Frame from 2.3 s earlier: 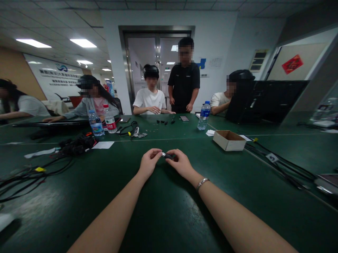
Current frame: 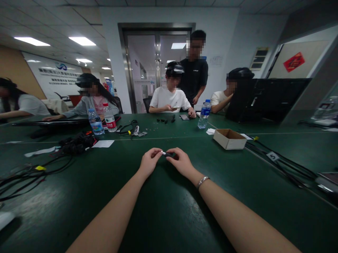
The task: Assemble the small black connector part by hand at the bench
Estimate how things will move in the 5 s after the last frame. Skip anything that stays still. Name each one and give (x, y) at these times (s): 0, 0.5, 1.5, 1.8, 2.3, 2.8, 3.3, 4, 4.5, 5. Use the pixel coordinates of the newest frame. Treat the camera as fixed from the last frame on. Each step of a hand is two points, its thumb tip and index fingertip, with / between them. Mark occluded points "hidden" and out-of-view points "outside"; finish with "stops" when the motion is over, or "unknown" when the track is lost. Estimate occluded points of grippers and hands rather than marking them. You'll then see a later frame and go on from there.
left hand: (162, 153)/(162, 152) (162, 152)/(162, 150) (162, 150)/(159, 161) (162, 151)/(161, 157) (163, 155)/(163, 151) stops

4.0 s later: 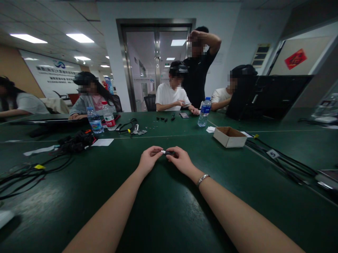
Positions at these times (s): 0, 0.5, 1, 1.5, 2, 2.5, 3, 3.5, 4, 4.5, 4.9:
left hand: (163, 153)/(163, 150) (162, 150)/(161, 151) (163, 154)/(162, 150) (164, 152)/(162, 152) (162, 155)/(162, 152) (162, 151)/(162, 152) (162, 154)/(163, 151) (163, 154)/(163, 151) (163, 150)/(161, 154) (163, 148)/(160, 158) (162, 151)/(162, 149)

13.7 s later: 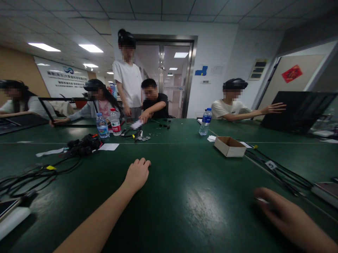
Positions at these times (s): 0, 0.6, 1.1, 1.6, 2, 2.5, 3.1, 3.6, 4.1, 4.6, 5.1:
small black connector with silver metal tip: hidden (165, 166) (169, 167) (169, 162) (169, 162) (168, 163) (169, 163) stops
left hand: (150, 169)/(153, 166) (165, 166)/(168, 162) (162, 165)/(166, 164) (163, 161)/(164, 159) (164, 161)/(162, 157) (163, 161)/(163, 158) (164, 163)/(164, 160) (168, 159)/(166, 162) (168, 159)/(166, 162) (168, 159)/(167, 160) (167, 160)/(167, 159)

